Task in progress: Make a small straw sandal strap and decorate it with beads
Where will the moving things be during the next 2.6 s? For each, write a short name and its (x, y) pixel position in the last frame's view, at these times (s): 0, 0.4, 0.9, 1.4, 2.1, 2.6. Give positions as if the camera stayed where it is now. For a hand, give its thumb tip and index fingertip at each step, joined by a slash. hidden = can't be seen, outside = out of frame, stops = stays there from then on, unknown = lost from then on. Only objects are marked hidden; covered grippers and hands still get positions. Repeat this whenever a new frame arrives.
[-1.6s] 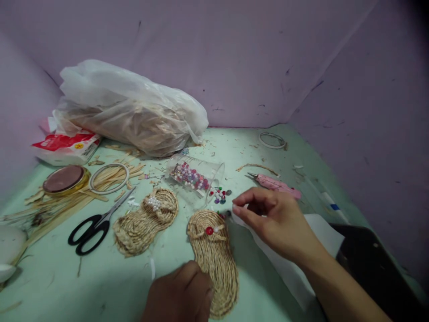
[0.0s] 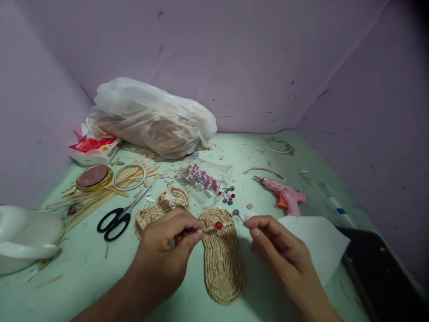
small white bead: (200, 232) (210, 228) stops
left hand: (196, 231)/(203, 237) (205, 229)/(211, 231) (207, 230)/(213, 231) (206, 229)/(210, 229) (207, 229)/(210, 229) (207, 228)/(212, 225)
right hand: (251, 229)/(245, 229) (234, 230)/(231, 212) (227, 233)/(223, 208) stops

